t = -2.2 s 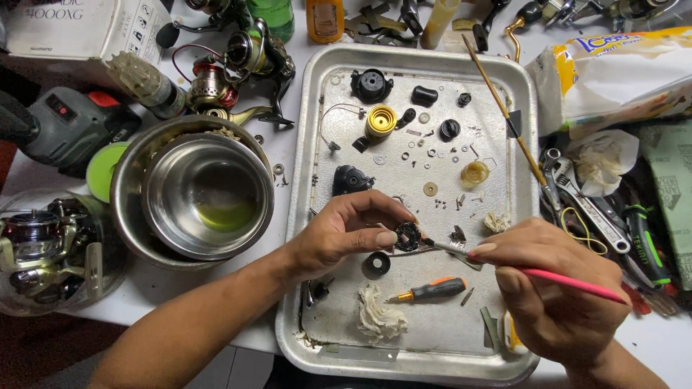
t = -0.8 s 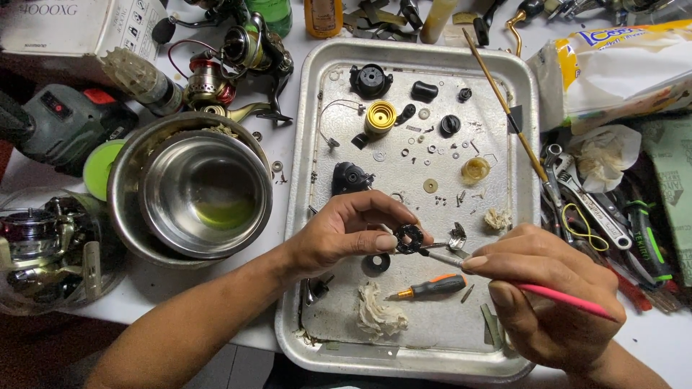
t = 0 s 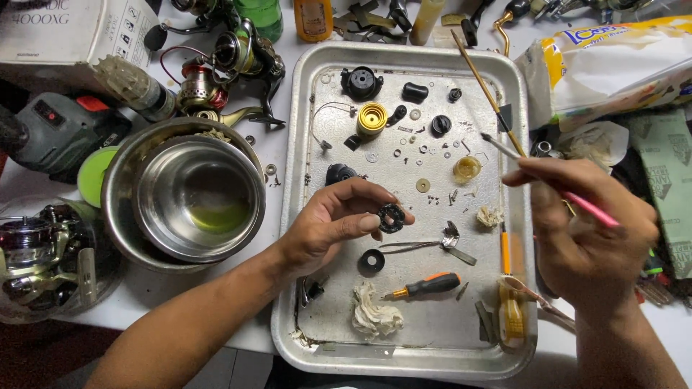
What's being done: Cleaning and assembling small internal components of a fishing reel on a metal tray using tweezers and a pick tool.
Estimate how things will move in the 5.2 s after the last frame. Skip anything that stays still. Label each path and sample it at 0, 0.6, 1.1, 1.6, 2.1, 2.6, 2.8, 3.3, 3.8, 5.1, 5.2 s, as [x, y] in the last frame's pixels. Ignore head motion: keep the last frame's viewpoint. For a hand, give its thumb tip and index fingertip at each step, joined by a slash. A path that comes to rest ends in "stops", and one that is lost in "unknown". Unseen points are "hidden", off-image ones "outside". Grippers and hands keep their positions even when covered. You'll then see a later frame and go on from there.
round black reel clutch housing: [390, 217] [378, 200] [378, 197] [384, 210] [386, 216] stops
pink-handled small brush: [549, 182] [463, 206] [453, 204] [463, 201] [453, 220] [449, 201] [439, 212] stops
metal tweezers: [411, 245] [411, 245] [411, 245] [411, 245] [411, 245] [411, 245] [411, 245] [411, 245] [411, 245] [435, 204] [435, 204]
left hand: [375, 223]/[390, 201] [362, 206]/[374, 184] [361, 204]/[374, 183] [368, 215]/[381, 193] [371, 220]/[386, 200] [369, 219]/[384, 199] [371, 220]/[383, 198] stops
right hand: [536, 180]/[520, 167] [457, 223]/[453, 206] [452, 224]/[447, 208] [470, 220]/[462, 203] [454, 230]/[443, 208] [448, 209]/[452, 196] [440, 225]/[439, 212] [466, 228]/[477, 221] [418, 263]/[418, 247] [437, 210]/[441, 207] [437, 211]/[441, 205]

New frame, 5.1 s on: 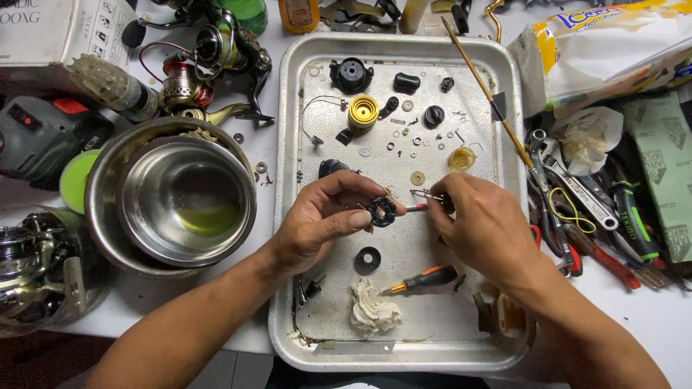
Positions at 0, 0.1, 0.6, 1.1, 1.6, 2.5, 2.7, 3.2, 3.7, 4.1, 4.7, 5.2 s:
round black reel clutch housing: [381, 212] [380, 212] [385, 214] [395, 221] [398, 224] [390, 221] [392, 224] [395, 239] stops
metal tweezers: [430, 196] [430, 196] [453, 199] [429, 240] [430, 243] [439, 237] [434, 241] [424, 251] stops
left hand: [368, 219]/[382, 191] [368, 219]/[382, 191] [371, 224]/[384, 199] [386, 234]/[396, 207] [388, 233]/[400, 209] [376, 222]/[393, 204] [376, 228]/[395, 204] [386, 233]/[406, 223] stops
right hand: [432, 201]/[436, 198] [432, 202]/[436, 196] [463, 207]/[468, 206] [439, 252]/[442, 241] [436, 256]/[439, 245] [444, 248]/[450, 238] [442, 252]/[447, 242] [440, 274]/[433, 250] [436, 279]/[429, 255] [437, 268]/[434, 251] [433, 266]/[427, 251] [437, 260]/[432, 249]

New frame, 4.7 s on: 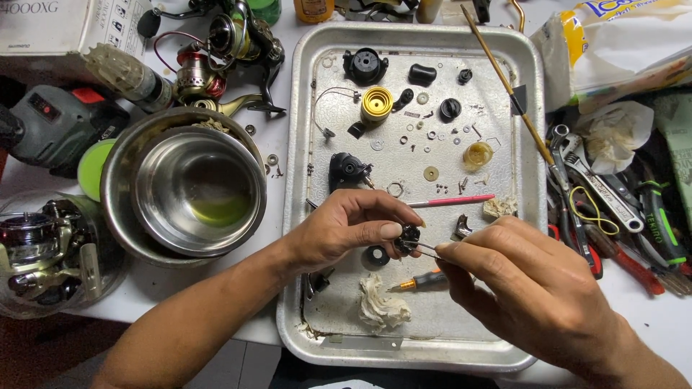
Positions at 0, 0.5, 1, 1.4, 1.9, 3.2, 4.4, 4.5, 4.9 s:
round black reel clutch housing: [408, 239] [406, 238] [406, 240] [404, 244] [403, 241] [391, 209] [383, 203] stops
metal tweezers: [435, 252] [438, 249] [432, 253] [431, 250] [435, 249] [465, 226] [393, 251] [391, 250] [371, 262]
black disc cover with center hole: [376, 255] [376, 255] [376, 255] [376, 255] [376, 255] [376, 255] [382, 239] stops
left hand: [398, 232]/[419, 225] [396, 229]/[419, 222] [394, 231]/[417, 224] [395, 231]/[418, 229] [392, 228]/[416, 227] [375, 203]/[395, 192] [369, 201]/[386, 184] stops
right hand: [446, 265]/[440, 250] [450, 259]/[446, 247] [442, 263]/[437, 251] [442, 261]/[439, 249] [449, 260]/[445, 249] [471, 233]/[479, 222] [405, 269]/[394, 252] [403, 268]/[393, 250] [385, 263]/[374, 256]

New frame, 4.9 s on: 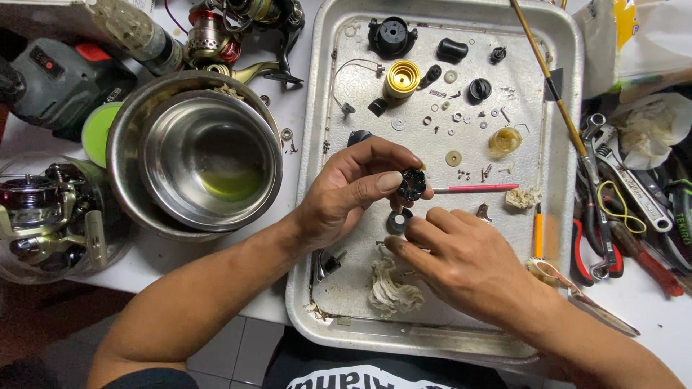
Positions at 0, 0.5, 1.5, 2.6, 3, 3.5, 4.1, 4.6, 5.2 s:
metal tweezers: [389, 246] [387, 246] [410, 231] [391, 224] [390, 225] [392, 226] [390, 227] [389, 228] [458, 232]
black disc cover with center hole: [399, 221] [399, 222] [403, 220] [407, 209] [407, 210] [406, 210] [405, 212] [406, 215] [412, 215]
right hand: [403, 249]/[393, 241] [395, 255]/[388, 245] [416, 238]/[411, 234] [397, 229]/[395, 216] [396, 228]/[393, 217] [402, 231]/[397, 222] [403, 224]/[390, 221] [399, 230]/[391, 225] [469, 241]/[455, 222]

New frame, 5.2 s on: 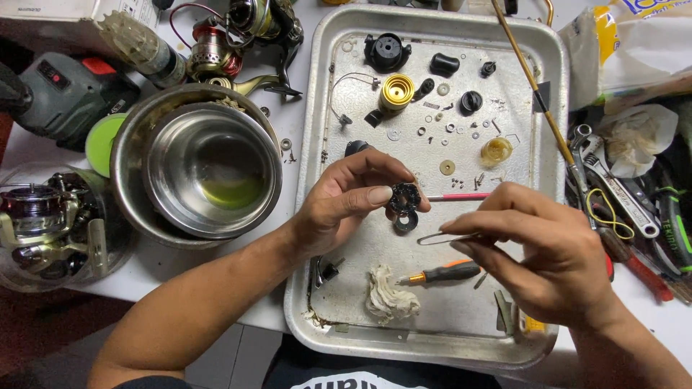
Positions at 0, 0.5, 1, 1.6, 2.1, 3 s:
round black reel clutch housing: [403, 199] [415, 221] [414, 225] [415, 225] [416, 226] [415, 219]
metal tweezers: [450, 238] [446, 221] [442, 224] [442, 227] [441, 225] [460, 223]
left hand: [386, 195]/[405, 179] [398, 214]/[419, 203] [397, 217]/[422, 208] [402, 216]/[421, 207] [403, 217]/[422, 210] [403, 215]/[422, 204]
right hand: [461, 246]/[447, 228] [453, 229]/[444, 207] [449, 232]/[439, 210] [453, 234]/[442, 214] [449, 232]/[438, 215] [463, 233]/[460, 214]

